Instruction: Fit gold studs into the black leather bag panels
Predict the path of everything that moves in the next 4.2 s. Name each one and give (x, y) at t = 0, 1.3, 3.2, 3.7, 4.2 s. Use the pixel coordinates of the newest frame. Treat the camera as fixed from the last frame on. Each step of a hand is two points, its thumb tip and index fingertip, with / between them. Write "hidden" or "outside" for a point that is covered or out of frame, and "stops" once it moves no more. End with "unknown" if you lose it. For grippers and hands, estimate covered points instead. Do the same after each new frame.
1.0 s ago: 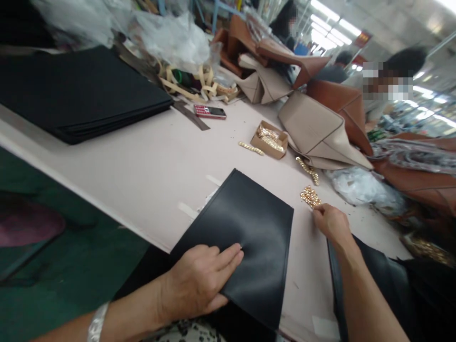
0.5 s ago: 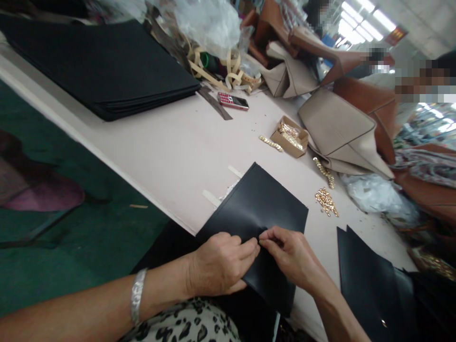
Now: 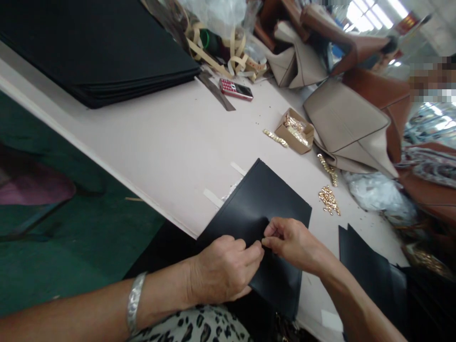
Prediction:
black leather panel: (260, 233) outside stops
black leather panel: (96, 43) (96, 43) (96, 43) (85, 25) (208, 186)
small gold stud: (262, 242) (388, 311) stops
left hand: (252, 290)/(262, 255) (257, 239)/(291, 226) (240, 215)/(249, 196) (139, 85)/(124, 68) (212, 225)/(217, 222)

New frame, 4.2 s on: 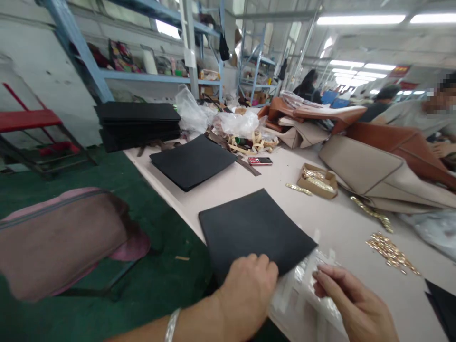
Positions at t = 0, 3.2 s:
black leather panel: (253, 237) (320, 285)
left hand: (260, 272)/(264, 271) (306, 340)/(325, 314)
right hand: (321, 281)/(316, 279) (409, 275)/(403, 269)

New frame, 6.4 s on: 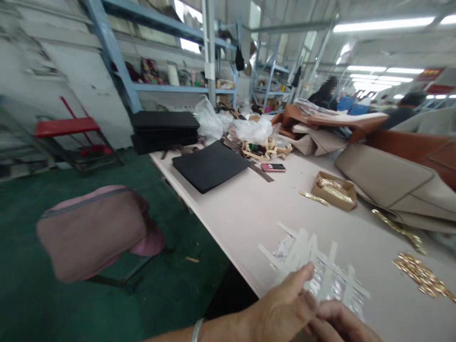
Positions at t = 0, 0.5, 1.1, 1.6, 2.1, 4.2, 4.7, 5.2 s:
black leather panel: (210, 164) (210, 165) (315, 305) (317, 319) (324, 323) (311, 288) (315, 287) (318, 287)
left hand: (315, 294)/(309, 264) (224, 183)/(221, 179) outside (278, 306)/(269, 286) (303, 290)/(295, 280) outside/(337, 316) unknown

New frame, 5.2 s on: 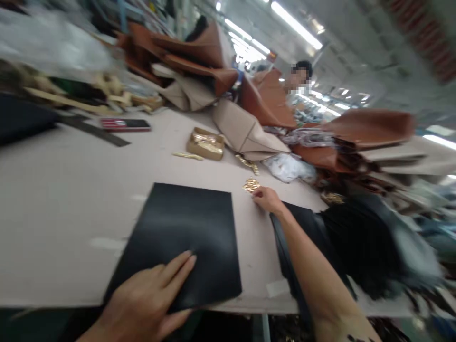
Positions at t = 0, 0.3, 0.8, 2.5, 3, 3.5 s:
black leather panel: (182, 247) (186, 250) (188, 248) (306, 278) stops
small gold stud: (253, 194) (203, 243) (185, 261) hidden hidden hidden
left hand: (177, 302)/(193, 267) (185, 315)/(191, 268) (187, 322)/(190, 270) (148, 238)/(189, 236) (125, 256)/(159, 247) (106, 316)/(131, 297)
right hand: (250, 199)/(251, 197) (206, 242)/(209, 237) (189, 258)/(188, 256) unknown

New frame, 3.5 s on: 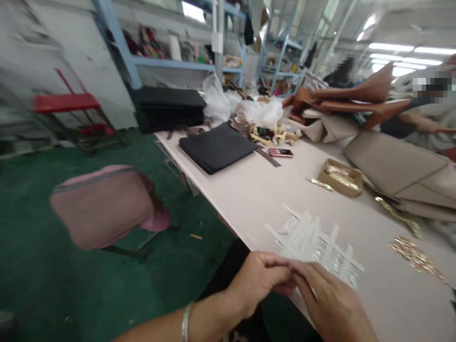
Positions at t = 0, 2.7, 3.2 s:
black leather panel: (217, 146) (245, 182) (309, 281)
left hand: (305, 277)/(307, 276) (267, 211)/(264, 210) (275, 291)/(266, 294)
right hand: (303, 284)/(287, 272) (338, 248)/(330, 243) (316, 259)/(314, 259)

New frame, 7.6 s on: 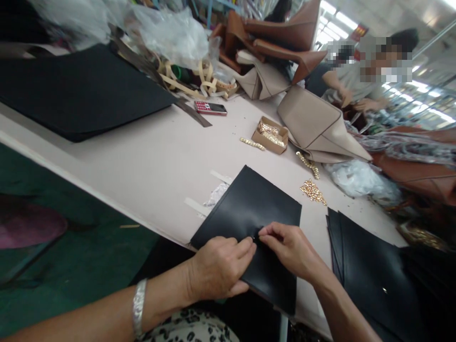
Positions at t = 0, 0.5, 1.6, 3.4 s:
black leather panel: (251, 233) (252, 233) (259, 232) (349, 271)
small gold stud: (259, 235) (252, 239) (260, 241) (362, 284)
left hand: (246, 282)/(255, 249) (248, 284)/(255, 250) (251, 272)/(268, 264) unknown
right hand: (263, 235)/(260, 238) (257, 238)/(254, 243) (303, 242)/(300, 228) (407, 287)/(405, 294)

